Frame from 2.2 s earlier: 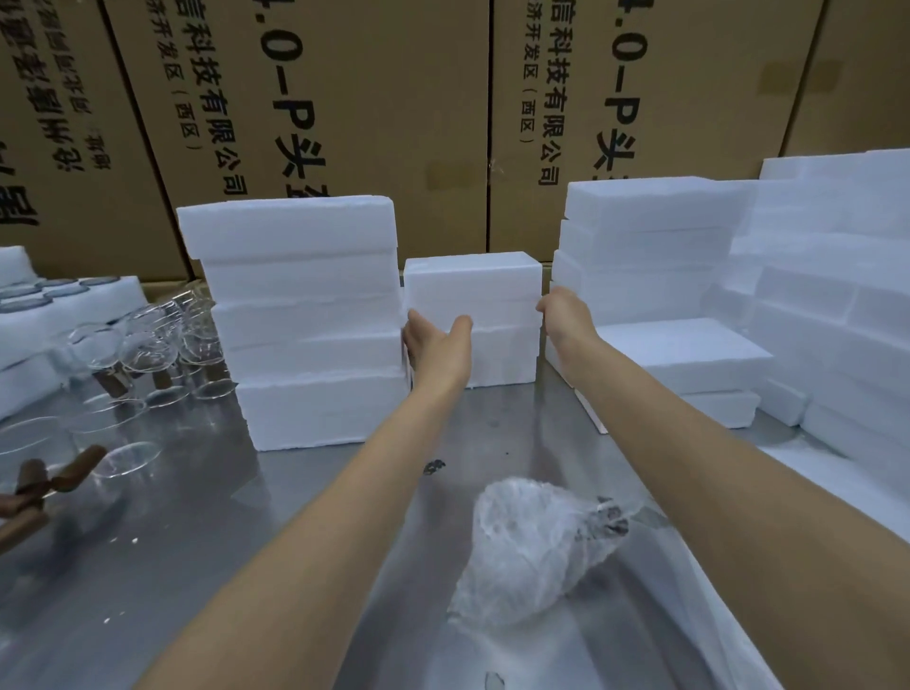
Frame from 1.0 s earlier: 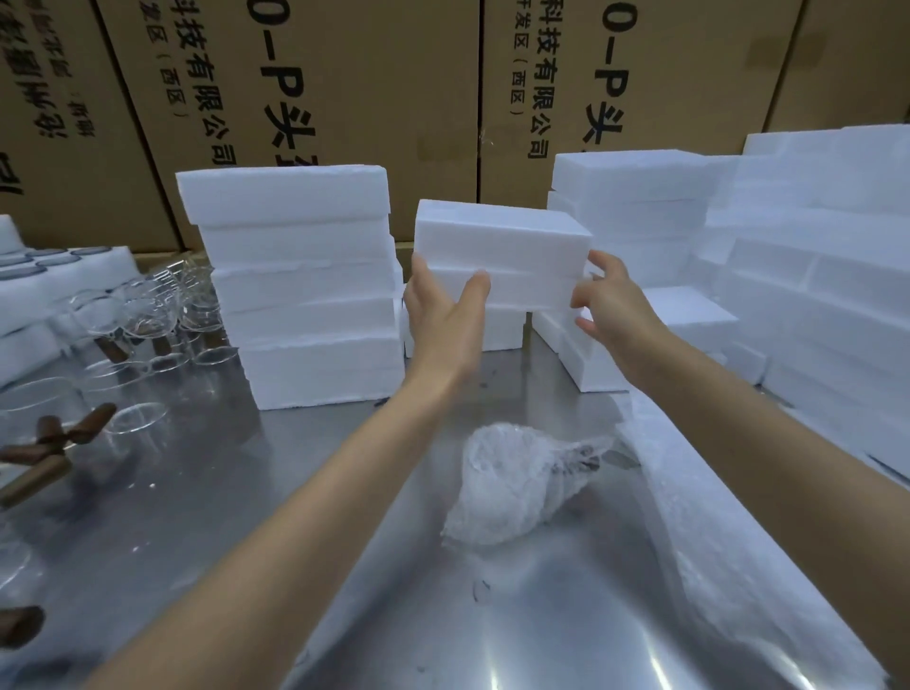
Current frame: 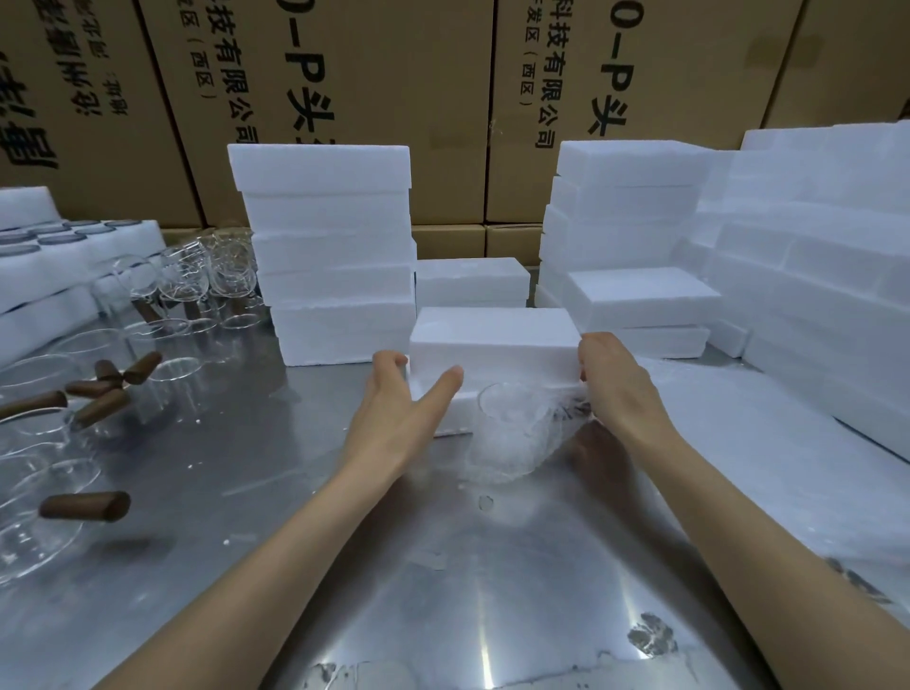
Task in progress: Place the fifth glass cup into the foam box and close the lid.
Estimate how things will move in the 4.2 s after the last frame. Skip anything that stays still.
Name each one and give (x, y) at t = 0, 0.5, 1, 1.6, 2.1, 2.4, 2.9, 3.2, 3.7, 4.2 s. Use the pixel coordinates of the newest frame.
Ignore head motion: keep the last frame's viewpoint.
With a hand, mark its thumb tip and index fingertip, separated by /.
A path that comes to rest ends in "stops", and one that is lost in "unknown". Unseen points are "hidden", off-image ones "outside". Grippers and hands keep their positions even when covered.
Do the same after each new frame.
white foam box lid: (495, 343) (491, 349) (550, 284) (564, 282) (567, 282) (554, 290) (548, 294) (532, 305) (508, 333) (500, 347)
bubble-wrapped glass cup: (519, 430) (519, 430) (519, 430) (499, 359) (477, 346) (482, 343) (484, 361) (483, 360) hidden hidden
left hand: (453, 365)/(406, 359) (445, 363)/(400, 356) (514, 387)/(471, 330) (516, 389)/(496, 307) (478, 370)/(473, 309) (496, 358)/(472, 319) (493, 362)/(471, 322) (488, 357)/(466, 347) (406, 315)/(415, 317) (429, 334)/(435, 337)
right hand: (591, 348)/(577, 357) (562, 330)/(564, 369) (615, 326)/(598, 337) (626, 330)/(604, 337) (636, 331)/(614, 337) (626, 329)/(608, 332) (620, 330)/(603, 333) (609, 328)/(589, 332) (593, 324)/(578, 329) (579, 333)/(568, 340)

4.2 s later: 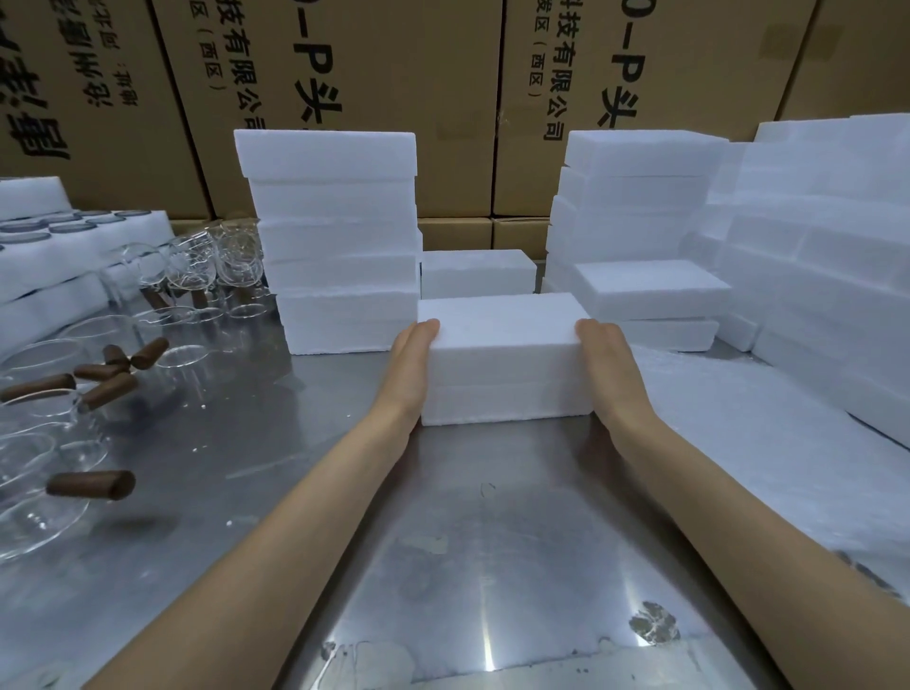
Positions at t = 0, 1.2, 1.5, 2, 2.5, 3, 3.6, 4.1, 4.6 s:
white foam box lid: (505, 336) (501, 341) (515, 344) (509, 315) (652, 202) (669, 214) (657, 226) stops
white foam box base: (505, 401) (506, 402) (521, 408) (527, 370) (654, 250) (665, 255) (655, 265) stops
left hand: (433, 322)/(439, 326) (435, 317)/(453, 329) (475, 310)/(463, 333) (470, 314)/(446, 324) (576, 199)/(516, 232) (611, 304)/(583, 279) (625, 345)/(585, 313) (630, 335)/(586, 291) (608, 300)/(575, 257)
right hand: (585, 322)/(574, 330) (575, 321)/(568, 312) (596, 320)/(589, 325) (577, 298)/(590, 325) (680, 198)/(681, 237) (695, 193)/(712, 237) (697, 204)/(715, 247) stops

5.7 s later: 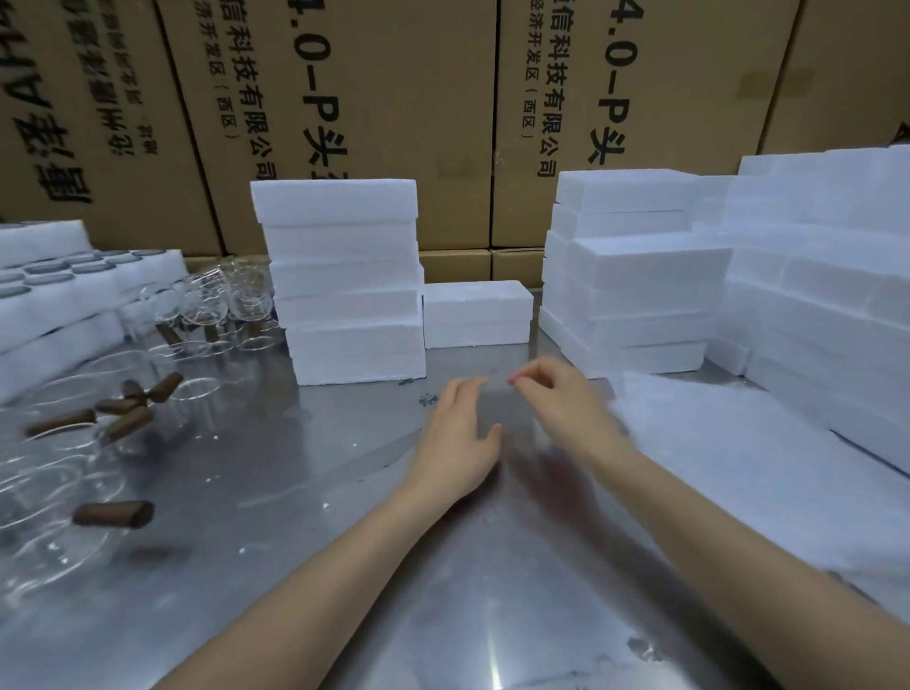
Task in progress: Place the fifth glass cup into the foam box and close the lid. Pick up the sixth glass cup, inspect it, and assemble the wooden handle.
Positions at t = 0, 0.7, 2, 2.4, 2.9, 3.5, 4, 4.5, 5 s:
glass cup with wooden handle: (50, 534) (50, 534) (457, 397) (442, 401) (480, 383) (460, 395) (475, 393) (470, 409) (472, 390)
left hand: (495, 422)/(484, 376) (183, 504)/(134, 448) (497, 411)/(464, 363) (469, 360)/(450, 368) (457, 377)/(470, 345) (502, 404)/(457, 361) (501, 404)/(473, 349) (445, 349)/(465, 395) (513, 388)/(469, 363)
right hand: (517, 377)/(507, 378) (486, 438)/(474, 442) (497, 401)/(488, 408) (485, 401)/(476, 408) (525, 378)/(510, 383) (507, 388)/(496, 398) (528, 367)/(511, 388) (508, 379)/(517, 437) (515, 372)/(514, 427)

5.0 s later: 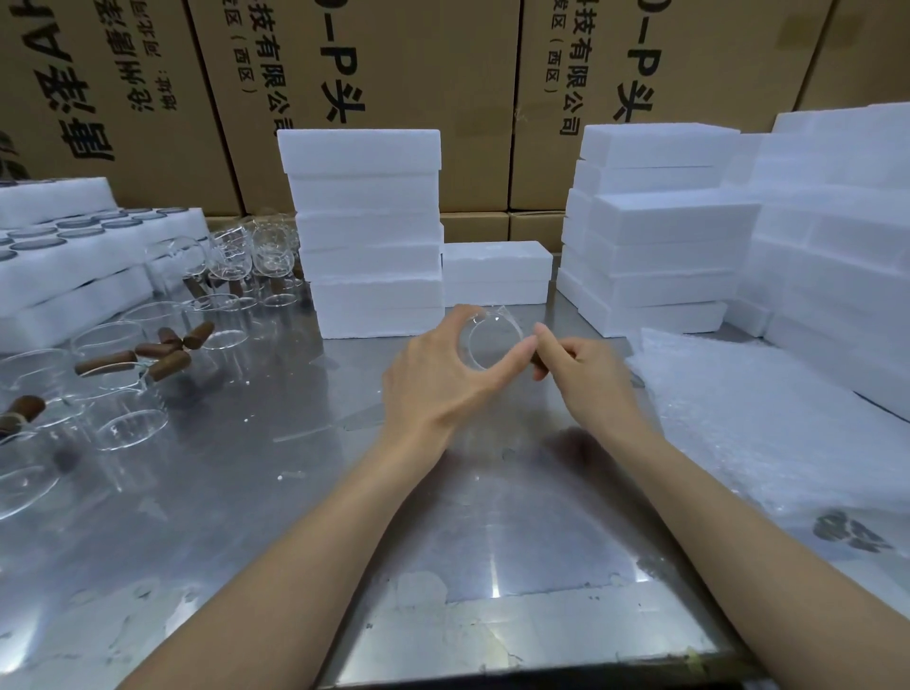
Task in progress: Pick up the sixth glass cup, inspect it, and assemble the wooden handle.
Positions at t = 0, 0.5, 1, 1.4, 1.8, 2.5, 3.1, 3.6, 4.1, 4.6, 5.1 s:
glass cup with wooden handle: (493, 339) (499, 332) (523, 311) (500, 332) (494, 347) (496, 356) (477, 329) (478, 326) (495, 332) (501, 335) (508, 323)
left hand: (536, 332)/(492, 312) (477, 280)/(498, 292) (520, 333)/(501, 275) (543, 340)/(479, 310) (497, 304)/(464, 330) (524, 359)/(515, 330) (501, 332)/(481, 288) (503, 326)/(476, 290) (487, 361)/(473, 289) (488, 361)/(491, 297) (506, 350)/(493, 285)
right hand: (536, 322)/(534, 374) (544, 313)/(536, 372) (542, 310)/(542, 368) (547, 314)/(542, 371) (539, 317)/(538, 375) (538, 338)/(534, 389) (553, 330)/(537, 355) (533, 317)/(519, 320) (553, 315)/(542, 317) (505, 352)/(507, 340) (523, 333)/(498, 340)

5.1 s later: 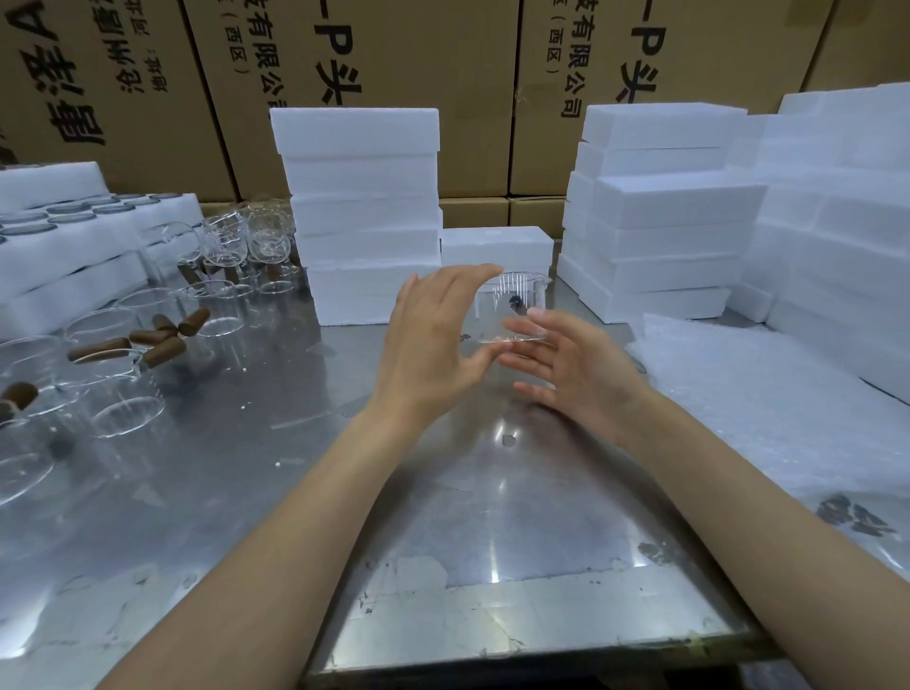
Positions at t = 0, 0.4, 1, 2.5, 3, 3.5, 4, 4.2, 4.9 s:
glass cup with wooden handle: (509, 307) (503, 313) (509, 304) (498, 312) (507, 294) (484, 313) (504, 340) (506, 353) (506, 355)
left hand: (507, 335)/(493, 269) (487, 339)/(499, 273) (508, 341)/(486, 265) (505, 335)/(487, 268) (490, 269)/(520, 302) (490, 315)/(468, 290) (498, 376)/(481, 314) (499, 385)/(482, 324) (501, 378)/(470, 311)
right hand: (524, 317)/(498, 325) (499, 330)/(522, 306) (525, 317)/(510, 326) (500, 326)/(508, 310) (530, 314)/(498, 313) (547, 294)/(540, 300) (566, 320)/(552, 319) (567, 336)/(554, 336) (651, 364)/(662, 361)

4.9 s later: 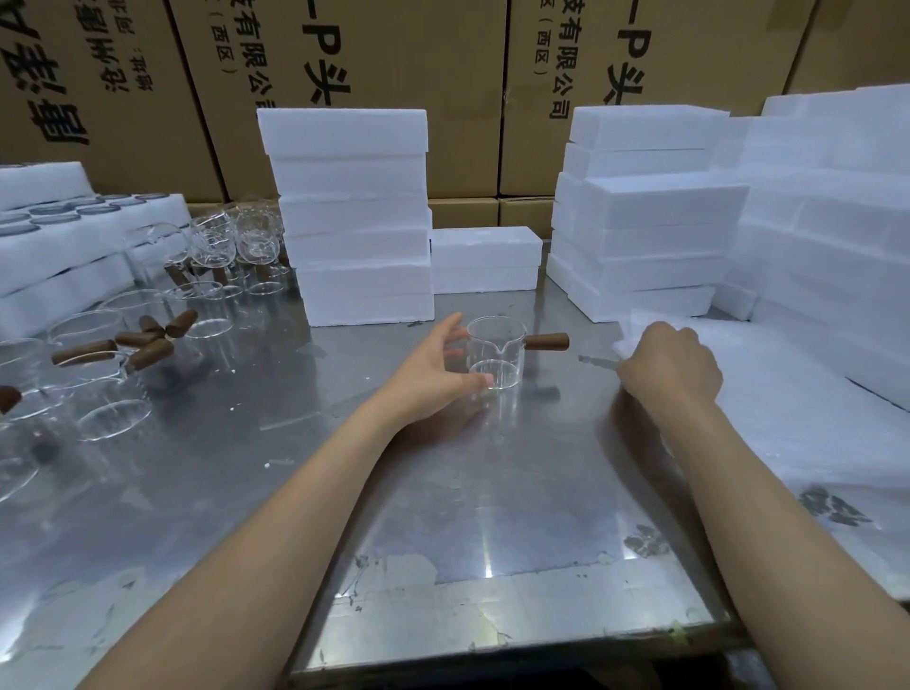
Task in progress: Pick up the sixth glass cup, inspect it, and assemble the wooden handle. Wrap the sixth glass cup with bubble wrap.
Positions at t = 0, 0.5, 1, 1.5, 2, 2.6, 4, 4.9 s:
glass cup with wooden handle: (495, 353) (495, 353) (495, 353) (495, 353) (495, 353) (557, 302) (470, 321) hidden
bubble wrap sheet: (754, 394) (749, 383) (681, 292) (511, 296) (414, 343) (407, 352) (428, 341) (432, 312)
left hand: (491, 377)/(459, 311) (491, 375)/(468, 312) (497, 311)/(476, 285) (425, 267)/(450, 277) (352, 332)/(327, 322) (479, 385)/(467, 380) (441, 292)/(450, 291) (536, 300)/(548, 255)
right hand: (638, 362)/(648, 359) (614, 314)/(635, 309) (620, 243)/(604, 240) (515, 295)/(507, 266) (538, 333)/(540, 338) (612, 294)/(601, 302) (522, 310)/(526, 317) (505, 322)/(492, 320)

